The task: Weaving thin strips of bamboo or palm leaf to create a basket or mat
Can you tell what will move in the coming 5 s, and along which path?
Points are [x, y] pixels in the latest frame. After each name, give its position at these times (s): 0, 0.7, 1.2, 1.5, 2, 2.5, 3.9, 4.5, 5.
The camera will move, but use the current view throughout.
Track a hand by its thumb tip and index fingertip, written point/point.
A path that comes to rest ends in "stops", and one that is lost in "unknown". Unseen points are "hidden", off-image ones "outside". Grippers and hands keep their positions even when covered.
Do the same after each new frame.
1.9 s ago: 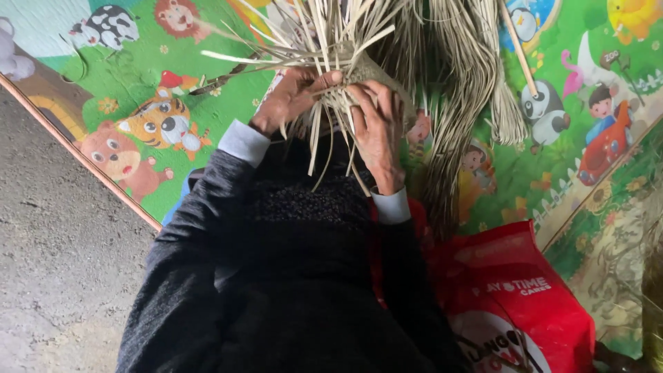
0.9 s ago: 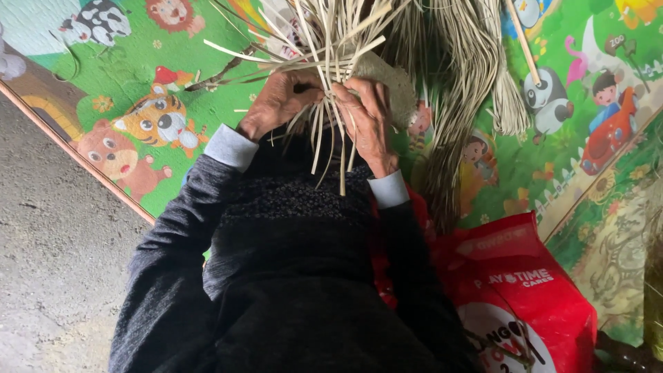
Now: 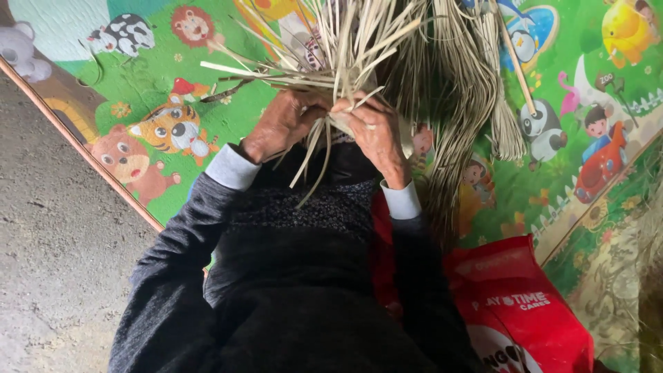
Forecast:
partly woven palm-leaf basket: [350, 93] [352, 92] [351, 95] [352, 95] [352, 99] [350, 102] [348, 98] [347, 104] [344, 108]
left hand: [325, 112]/[333, 110] [333, 123]/[333, 122] [339, 123]/[341, 125] [340, 116]/[336, 118] [334, 123]/[338, 118] [340, 118]/[343, 114] [337, 118]/[337, 119] [340, 124]/[340, 127] [344, 133]/[336, 141]
right hand: [337, 115]/[331, 112] [334, 113]/[335, 110] [339, 111]/[340, 113] [341, 111]/[340, 110] [342, 113]/[339, 112] [351, 114]/[344, 113] [345, 116]/[339, 112] [340, 121]/[344, 119] [343, 115]/[341, 117]

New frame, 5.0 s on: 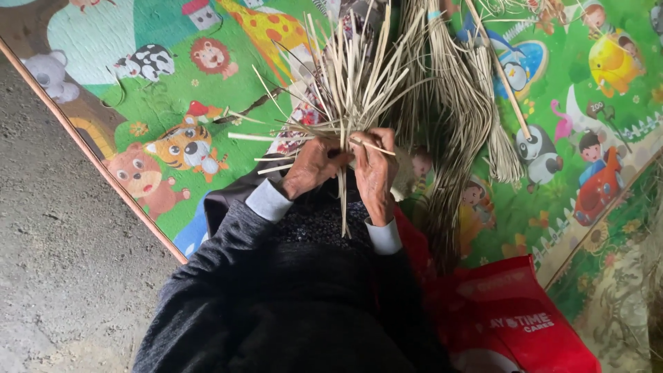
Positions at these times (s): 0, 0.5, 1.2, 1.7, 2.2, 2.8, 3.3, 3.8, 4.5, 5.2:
left hand: [352, 155]/[344, 163] [350, 147]/[345, 159] [356, 154]/[340, 161] [351, 151]/[340, 159] [355, 163]/[346, 167] [347, 153]/[340, 163] [347, 154]/[337, 148] [347, 151]/[344, 143] [347, 139]/[336, 160] [339, 156]/[331, 156]
right hand: [351, 139]/[349, 140] [351, 162]/[347, 154] [358, 148]/[355, 145] [352, 150]/[351, 145] [354, 145]/[348, 140] [355, 167]/[346, 161] [353, 157]/[346, 140] [354, 155]/[352, 147] [351, 154]/[347, 149] [353, 162]/[343, 146]

